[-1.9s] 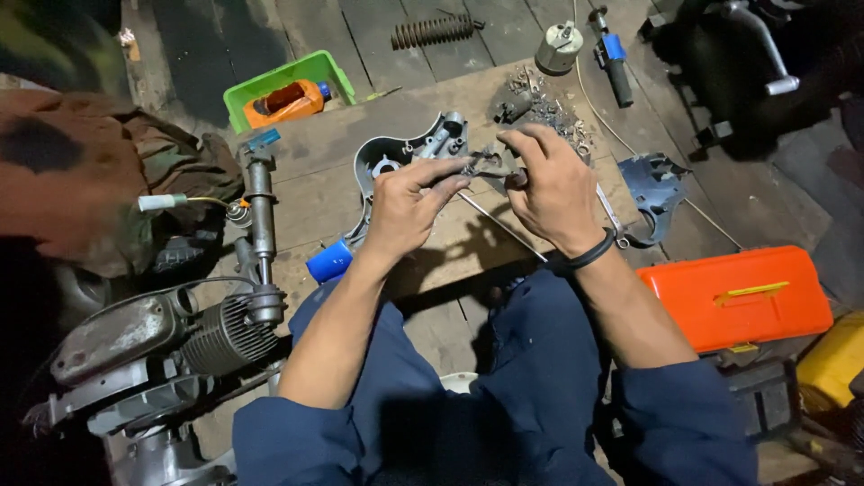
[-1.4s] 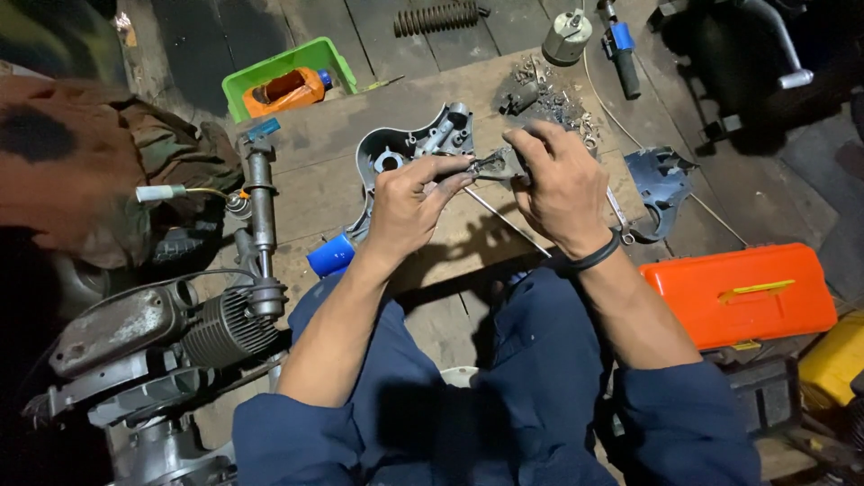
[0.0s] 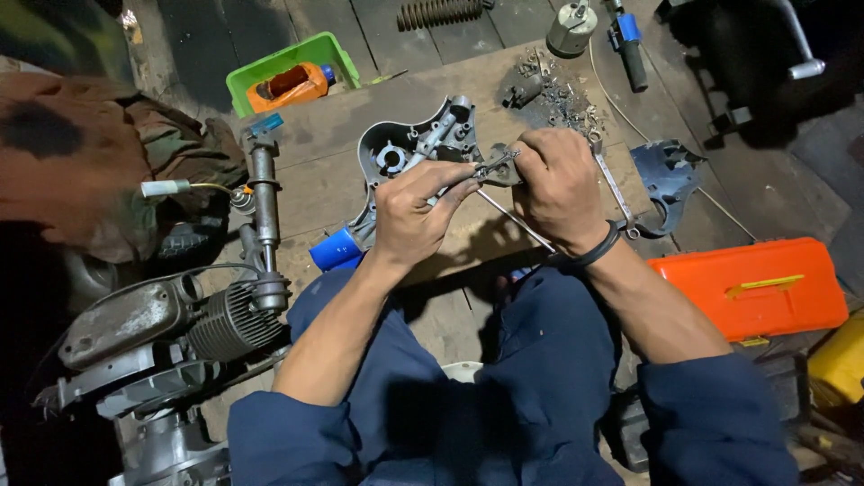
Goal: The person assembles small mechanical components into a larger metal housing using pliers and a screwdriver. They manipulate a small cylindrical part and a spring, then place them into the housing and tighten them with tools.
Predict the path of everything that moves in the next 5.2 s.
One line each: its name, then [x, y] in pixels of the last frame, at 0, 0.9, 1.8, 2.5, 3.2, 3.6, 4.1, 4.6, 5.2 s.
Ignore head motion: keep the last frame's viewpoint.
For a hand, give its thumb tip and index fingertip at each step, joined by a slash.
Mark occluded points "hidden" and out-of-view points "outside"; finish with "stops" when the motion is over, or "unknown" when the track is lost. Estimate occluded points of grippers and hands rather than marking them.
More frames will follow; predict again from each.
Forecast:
pliers with dark brown handles: [517, 173] [526, 146] [540, 130] [518, 148] [567, 122] [530, 152] [569, 120] [524, 168] [532, 190]
small silver metal fitting: [482, 170] [466, 150] [461, 139] [463, 140] [463, 138] [470, 149] [470, 151] [466, 146] [458, 167]
left hand: [471, 175]/[476, 165] [459, 158]/[458, 143] [448, 150]/[451, 148] [447, 152]/[451, 143] [447, 151]/[452, 144] [456, 160]/[461, 150] [453, 155]/[458, 146] [450, 154]/[455, 140] [456, 173]/[451, 157]
right hand: [520, 160]/[515, 148] [530, 156]/[531, 129] [518, 145]/[536, 106] [498, 158]/[505, 130] [529, 137]/[537, 115] [522, 156]/[516, 129] [525, 140]/[536, 116] [524, 196]/[532, 171] [532, 184]/[537, 186]

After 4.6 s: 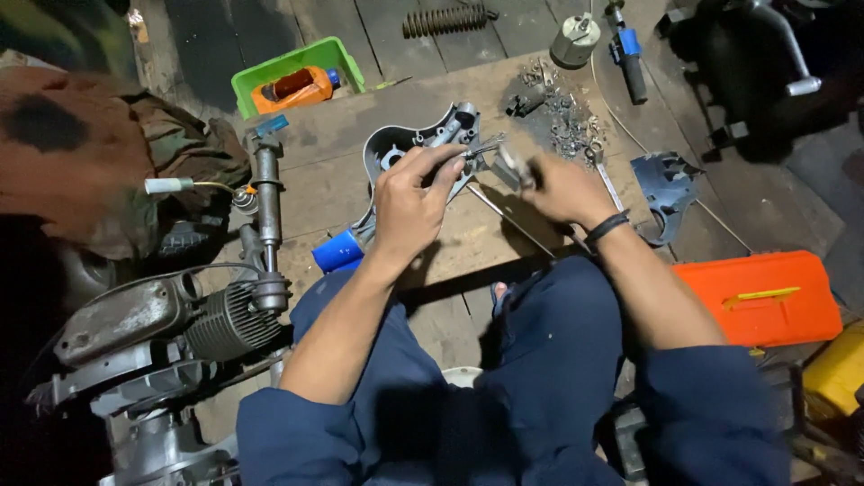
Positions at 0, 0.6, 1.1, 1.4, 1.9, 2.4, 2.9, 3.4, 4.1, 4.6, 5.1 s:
pliers with dark brown handles: [527, 175] [533, 197] hidden hidden hidden [525, 197] stops
small silver metal fitting: [474, 151] [466, 171] [464, 174] [479, 179] [481, 184] [486, 198] [490, 203] [492, 211] [487, 190] stops
small dark metal piece: hidden hidden hidden [500, 177] [498, 182] [500, 199] [502, 203] [502, 197] [504, 189] [509, 191] [506, 204]
left hand: [458, 158]/[463, 144] [464, 177]/[459, 161] [463, 181]/[460, 164] [474, 188]/[472, 167] [478, 188]/[474, 171] [480, 202]/[485, 184] [488, 204]/[490, 187] [490, 215]/[494, 197] [480, 193]/[477, 177] [484, 187]/[484, 185] [477, 182]/[475, 208]
right hand: [526, 202]/[534, 179] [534, 191]/[538, 193] [485, 187]/[479, 146] [500, 183]/[498, 168] [499, 185]/[506, 179] [501, 198]/[500, 213] [503, 202]/[502, 206] [501, 210]/[502, 207] [504, 195]/[506, 180] [513, 195]/[506, 200] [504, 190]/[502, 209]

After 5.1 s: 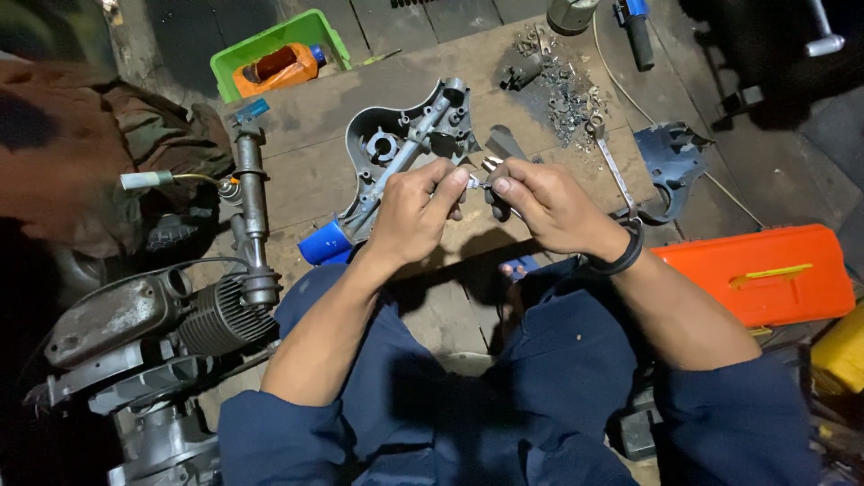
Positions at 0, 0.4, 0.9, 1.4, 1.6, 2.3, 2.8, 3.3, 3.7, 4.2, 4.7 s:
left hand: [463, 171]/[463, 198] [463, 169]/[463, 207] [464, 170]/[454, 188] [475, 180]/[461, 187] [466, 175]/[455, 183] [462, 167]/[460, 180] [465, 171]/[458, 186] [468, 171]/[466, 182] [457, 168]/[449, 194] [460, 170]/[461, 197] [477, 186]/[473, 196]
right hand: [493, 178]/[492, 198] [496, 179]/[501, 202] [488, 183]/[493, 170] [487, 185]/[494, 181] [495, 180]/[498, 176] [491, 183]/[489, 169] [489, 192]/[492, 174] [495, 183]/[490, 182] [488, 178]/[488, 156] [493, 189]/[500, 185] [497, 188]/[492, 202]

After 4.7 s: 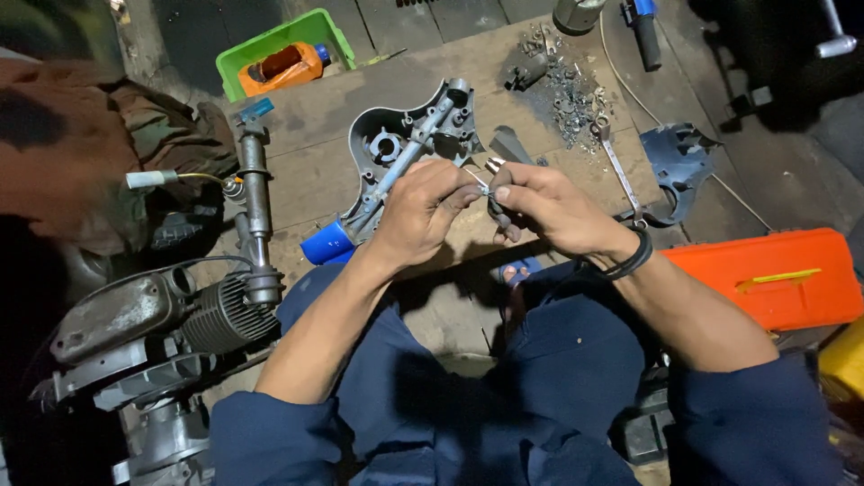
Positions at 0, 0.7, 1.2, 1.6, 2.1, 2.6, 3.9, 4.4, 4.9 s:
pliers with dark brown handles: [521, 185] [521, 185] [521, 185] [521, 185] [521, 185] [521, 185] [521, 185] [521, 191] [526, 146]
small silver metal fitting: [483, 190] [486, 189] [488, 189] [477, 158] [485, 166] [482, 165] [458, 142] [437, 134] [444, 122]
small dark metal piece: [497, 198] hidden hidden [513, 146] [510, 139] [522, 138] [540, 84] hidden hidden
left hand: [480, 187]/[476, 198] [479, 182]/[480, 201] [480, 184]/[478, 205] [467, 157]/[486, 173] [482, 164]/[492, 196] [475, 163]/[487, 192] [454, 140]/[466, 171] [434, 133]/[454, 152] [442, 124]/[456, 142]
right hand: [500, 189]/[496, 203] [495, 195]/[498, 201] [496, 198]/[502, 199] [512, 161]/[518, 136] [506, 142]/[509, 140] [524, 136]/[523, 126] [527, 102]/[532, 80] [510, 202]/[539, 164] [548, 118]/[530, 126]

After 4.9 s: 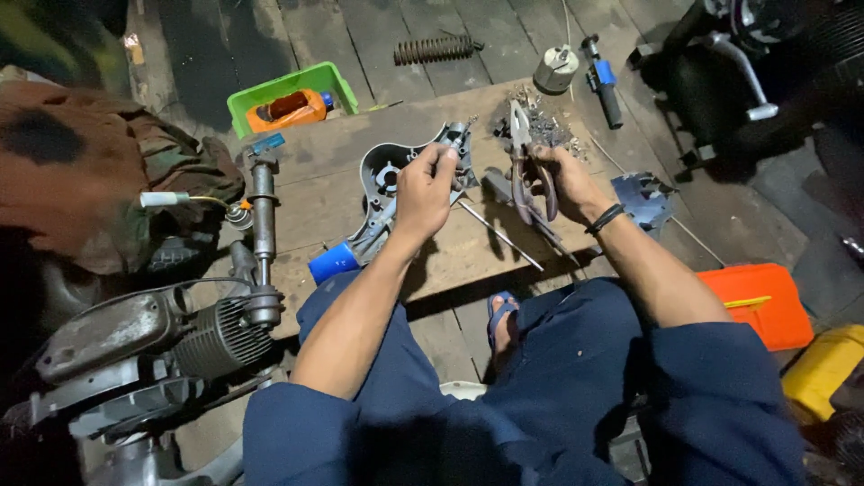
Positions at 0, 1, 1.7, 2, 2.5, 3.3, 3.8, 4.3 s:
pliers with dark brown handles: [527, 165] [502, 171] [503, 173] [507, 179] [498, 176] [547, 210] stops
small silver metal fitting: [451, 150] [477, 163] [482, 169] stops
left hand: [450, 151]/[460, 168] [482, 165]/[475, 175] [486, 176]/[480, 184] [492, 177]/[487, 190] [482, 177]/[468, 194] [484, 176]/[492, 176] [489, 174]/[481, 180] [494, 182]/[486, 182]
right hand: [535, 153]/[519, 161] [486, 185]/[491, 176] [480, 199]/[499, 190] [487, 198]/[503, 194] [485, 194]/[496, 183] [539, 214]/[546, 202] [509, 153]/[499, 148] [490, 162]/[487, 159]

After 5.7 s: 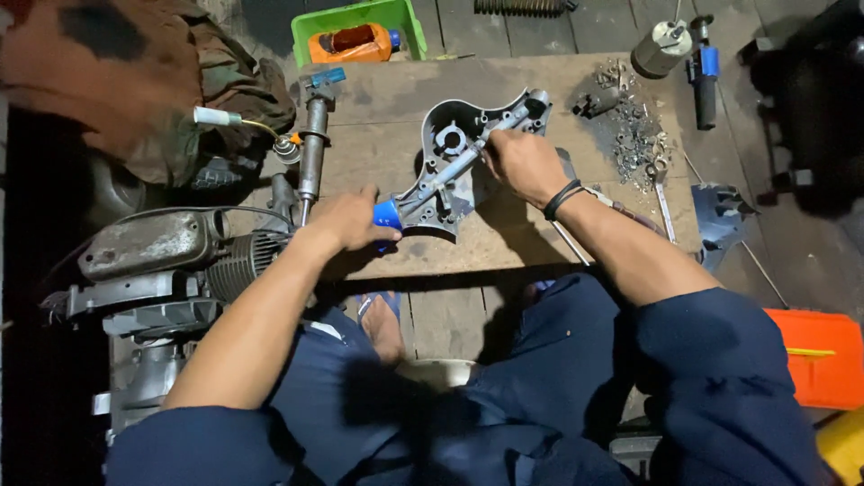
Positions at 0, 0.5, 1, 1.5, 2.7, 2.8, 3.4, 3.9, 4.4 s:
gray metal housing with blue end: [455, 162] [463, 163] [468, 162] [470, 171] stops
left hand: [398, 235]/[373, 203] [424, 221]/[395, 183] [439, 229]/[404, 199] [438, 245]/[410, 212] [432, 252]/[410, 219] stops
right hand: [490, 155]/[499, 158] [477, 167]/[487, 166] [502, 153]/[511, 152] [490, 170]/[495, 168] [499, 155]/[495, 151] [479, 183]/[477, 176] [487, 183]/[485, 173] [488, 177]/[496, 170] [474, 188]/[476, 175]

